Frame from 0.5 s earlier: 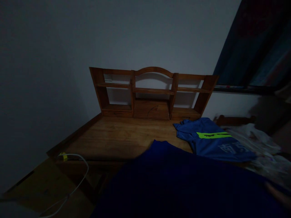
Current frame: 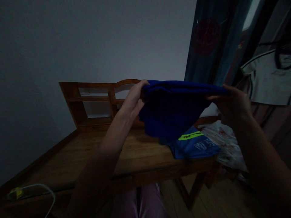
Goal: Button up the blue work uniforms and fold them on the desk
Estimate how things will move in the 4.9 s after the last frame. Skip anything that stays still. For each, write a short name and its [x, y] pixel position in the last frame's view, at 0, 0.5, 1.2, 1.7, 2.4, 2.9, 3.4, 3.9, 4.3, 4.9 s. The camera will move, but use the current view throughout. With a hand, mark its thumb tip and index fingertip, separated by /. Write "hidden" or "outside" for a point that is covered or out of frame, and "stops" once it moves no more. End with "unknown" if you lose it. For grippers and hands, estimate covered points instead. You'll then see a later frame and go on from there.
dark blue work uniform: [177, 108] [189, 136] [190, 140] [191, 140] [193, 140] [191, 138] stops
left hand: [148, 81]/[152, 84] [180, 144]/[174, 141] [162, 135]/[161, 134] [132, 131]/[131, 132] [132, 133]/[132, 135] stops
right hand: [225, 87]/[213, 94] [221, 137]/[223, 143] [189, 136]/[192, 129] unknown

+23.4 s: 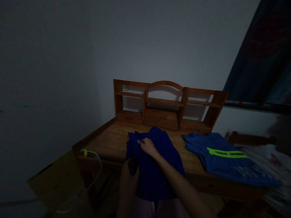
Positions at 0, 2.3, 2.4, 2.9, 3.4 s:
dark blue work uniform: [157, 162] [154, 151] [154, 150] [151, 148] [150, 140]
right hand: [138, 140]/[140, 145] [169, 148]/[167, 143] [161, 139]/[159, 133] [158, 126]/[158, 127] [133, 137]/[129, 133]

